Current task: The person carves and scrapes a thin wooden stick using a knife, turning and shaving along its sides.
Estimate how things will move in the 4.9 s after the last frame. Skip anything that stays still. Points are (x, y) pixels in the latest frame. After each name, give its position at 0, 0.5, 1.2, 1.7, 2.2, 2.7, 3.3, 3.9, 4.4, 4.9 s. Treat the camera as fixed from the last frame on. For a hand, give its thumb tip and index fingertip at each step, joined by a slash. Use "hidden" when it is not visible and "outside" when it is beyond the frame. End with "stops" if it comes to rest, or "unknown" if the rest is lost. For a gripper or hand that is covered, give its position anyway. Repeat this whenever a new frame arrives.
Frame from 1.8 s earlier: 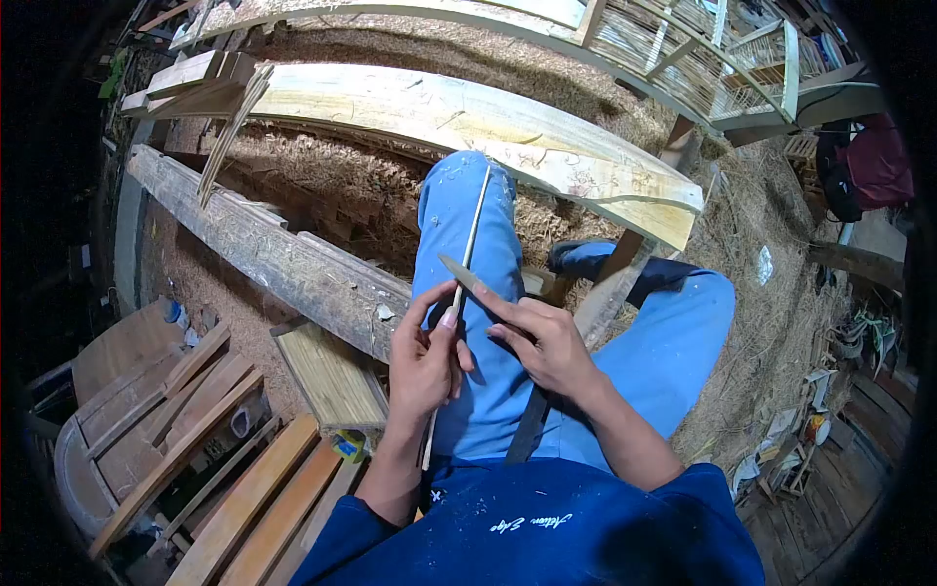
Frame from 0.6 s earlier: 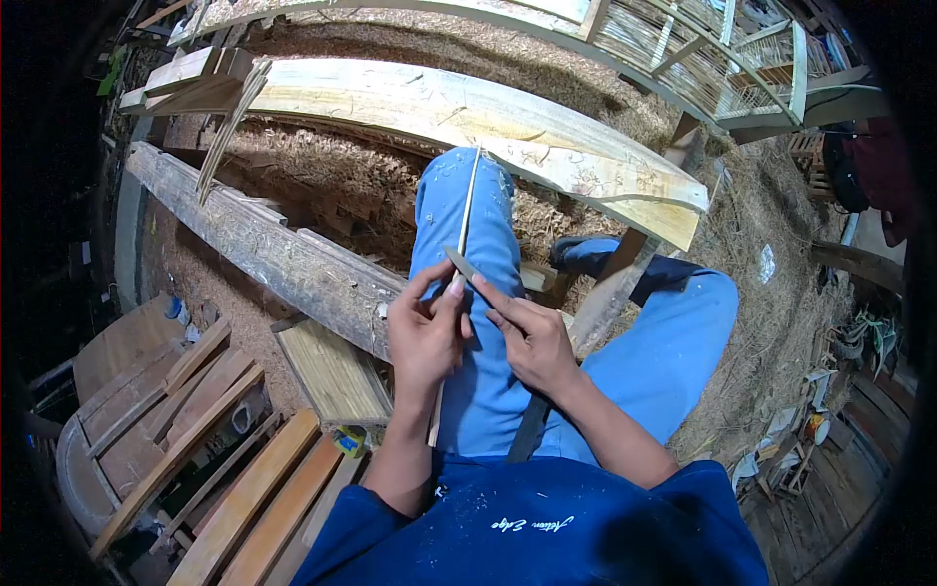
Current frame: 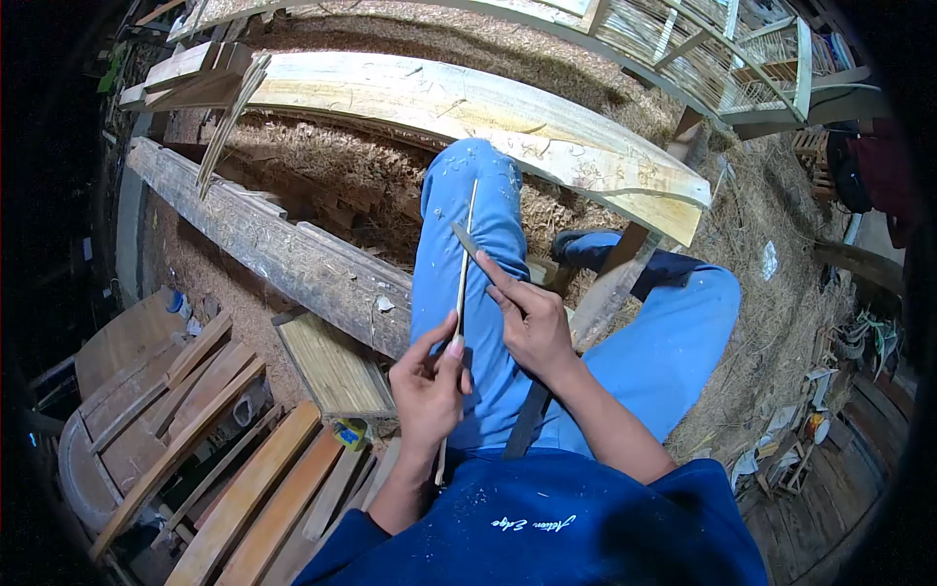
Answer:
thin wooden stick: (460, 325) (457, 270) (452, 330) (461, 294) (450, 307) (458, 319) (459, 268) (448, 354) (465, 290) (453, 370)
left hand: (459, 343)/(456, 315) (456, 275)/(456, 253) (450, 346)/(452, 319) (455, 303)/(460, 278) (453, 318)/(450, 291) (458, 334)/(456, 303) (461, 257)/(460, 233) (445, 373)/(447, 344) (461, 294)/(466, 266) (448, 388)/(452, 356)

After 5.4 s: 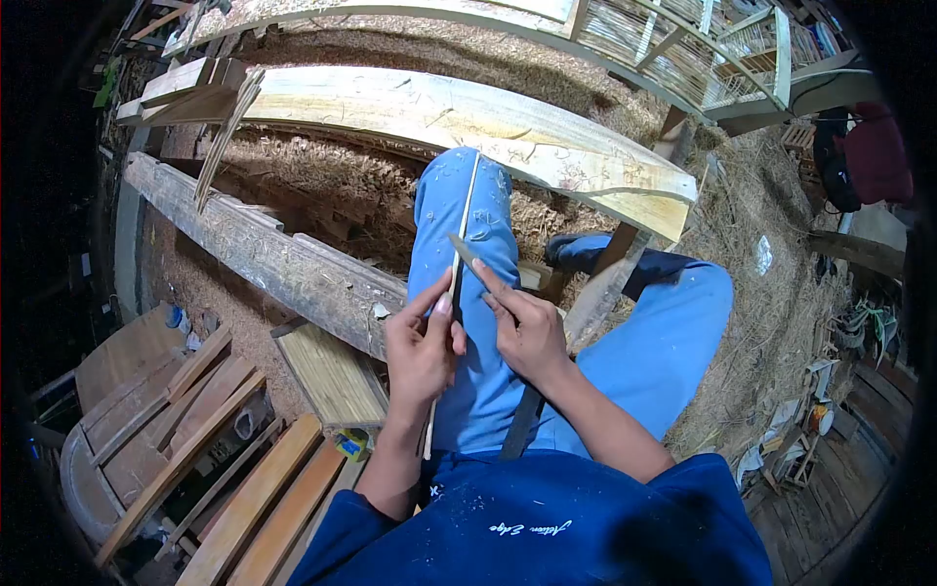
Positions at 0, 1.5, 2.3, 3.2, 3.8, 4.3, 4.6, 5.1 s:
thin wooden stick: (451, 292) (444, 346) (440, 365) (438, 374) (443, 314) (447, 356) (448, 316) (441, 382)
left hand: (446, 293)/(451, 268) (443, 358)/(447, 329) (440, 381)/(442, 352) (438, 383)/(441, 357) (443, 327)/(443, 296) (448, 373)/(446, 345) (449, 329)/(444, 304) (441, 391)/(440, 362)

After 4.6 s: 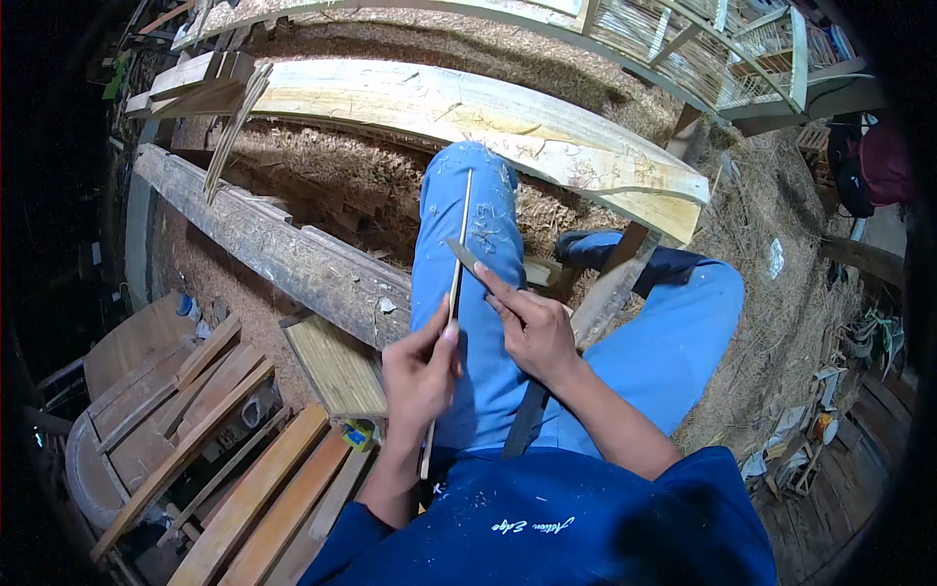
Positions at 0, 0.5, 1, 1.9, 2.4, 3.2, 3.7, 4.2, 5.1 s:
thin wooden stick: (451, 314) (442, 380) (457, 298) (453, 320) (446, 313) (441, 322) (449, 362) (450, 364) (454, 340)
knife with dark handle: (483, 271) (484, 263) (491, 266) (495, 266) (480, 275) (472, 284) (494, 255) (522, 273) (493, 304)
left hand: (452, 328)/(448, 301) (442, 388)/(442, 360) (458, 305)/(458, 278) (457, 328)/(453, 299) (447, 317)/(449, 291) (441, 337)/(438, 307) (448, 378)/(448, 351) (444, 373)/(455, 348) (450, 352)/(455, 320)
right hand: (498, 305)/(481, 266) (502, 298)/(484, 258) (507, 302)/(492, 260) (506, 299)/(495, 261) (493, 307)/(480, 269) (486, 312)/(467, 277) (506, 287)/(492, 247) (530, 294)/(518, 256) (504, 328)/(490, 291)

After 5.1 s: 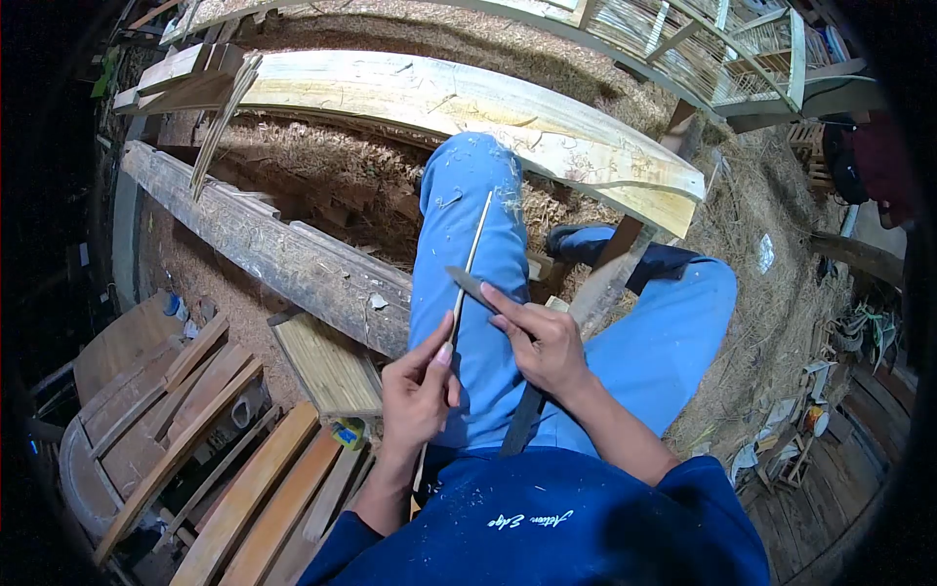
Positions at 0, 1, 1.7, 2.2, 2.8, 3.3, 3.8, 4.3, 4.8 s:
thin wooden stick: (451, 337) (447, 353) (450, 320) (446, 344) (451, 373) (521, 364) (542, 352) (533, 330) (528, 339)
knife with dark handle: (490, 299) (493, 261) (487, 279) (493, 267) (560, 217) (631, 234) (638, 254) (581, 300) (600, 271)
left hand: (447, 349)/(451, 316) (450, 367)/(449, 334) (455, 332)/(450, 295) (449, 354)/(446, 320) (445, 396)/(450, 363) (486, 389)/(503, 350) (555, 328)/(568, 313) (543, 299)/(553, 287) (544, 304)/(553, 317)
right hand: (501, 324)/(488, 286) (499, 278)/(489, 241) (495, 298)/(483, 261) (503, 287)/(492, 252) (537, 215)/(542, 182) (605, 233)/(588, 238) (612, 248)/(598, 219) (588, 334)/(590, 291) (604, 298)/(603, 261)

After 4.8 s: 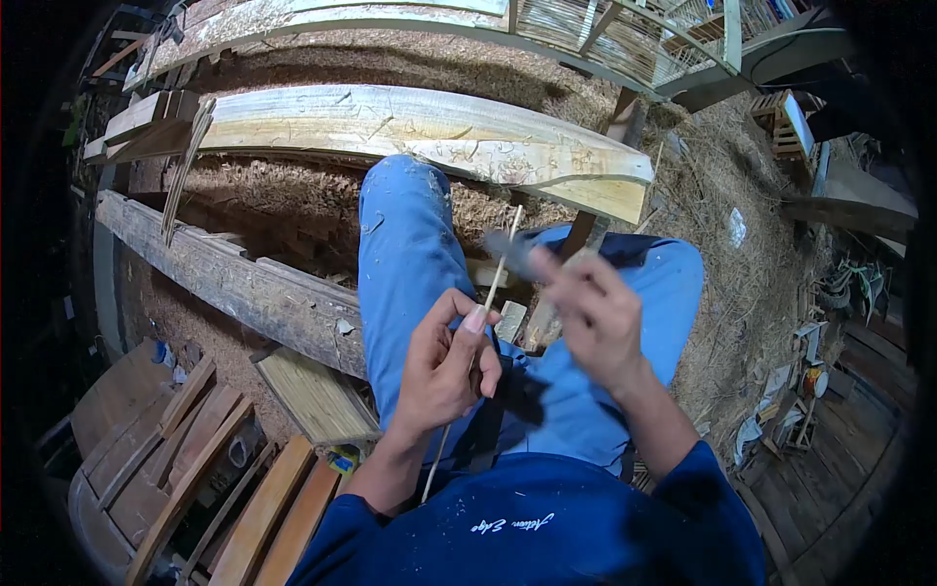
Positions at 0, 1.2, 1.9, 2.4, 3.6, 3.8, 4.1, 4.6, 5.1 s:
thin wooden stick: (470, 344) (482, 342) (500, 351) (510, 347) (477, 312) (474, 308) (420, 315) (385, 331) (386, 340)
knife with dark handle: (536, 268) (589, 265) (583, 250) (600, 250) (599, 249) (609, 249) (525, 259) (444, 237) (453, 244)
left hand: (479, 308)/(493, 319) (498, 312)/(505, 312) (520, 331)/(526, 307) (520, 331)/(531, 313) (496, 282)/(498, 245) (488, 288)/(490, 252) (434, 302)/(428, 264) (396, 321)/(390, 292) (395, 334)/(393, 312)
right hand: (547, 294)/(534, 257) (565, 265)/(549, 252) (548, 259)/(544, 248) (566, 250)/(559, 232) (588, 254)/(591, 235) (606, 247)/(611, 230) (523, 269)/(515, 218) (453, 245)/(424, 207) (450, 252)/(430, 216)

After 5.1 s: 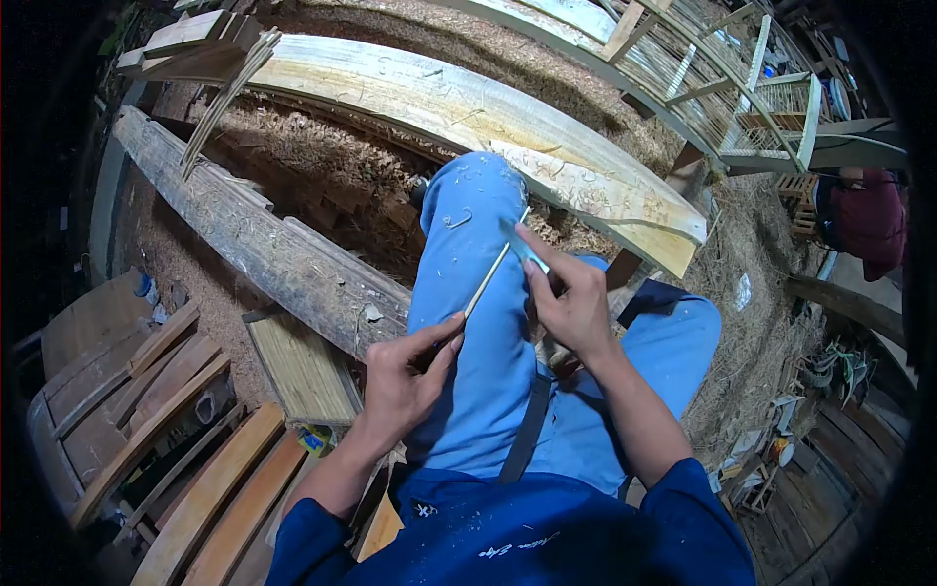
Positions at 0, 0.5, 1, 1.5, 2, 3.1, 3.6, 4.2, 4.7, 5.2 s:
thin wooden stick: (444, 344) (445, 344) (442, 346) (445, 345) (456, 340) (458, 346) (464, 298) (459, 296) (456, 346) (454, 330)
knife with dark handle: (536, 262) (541, 272) (528, 284) (525, 286) (507, 317) (524, 294) (490, 263) (489, 266) (501, 253) (499, 263)
left hand: (456, 341)/(457, 317) (455, 339)/(453, 318) (452, 340)/(450, 320) (455, 340)/(454, 318) (459, 338)/(462, 313) (456, 352)/(456, 328) (462, 301)/(460, 276) (466, 292)/(460, 268) (463, 350)/(453, 322) (462, 333)/(453, 308)
right hand: (528, 269)/(520, 227) (532, 283)/(517, 243) (522, 288)/(507, 250) (525, 295)/(509, 251) (507, 334)/(495, 299) (524, 307)/(525, 270) (494, 278)/(490, 255) (494, 278)/(493, 255) (505, 265)/(504, 245) (503, 279)/(503, 258)

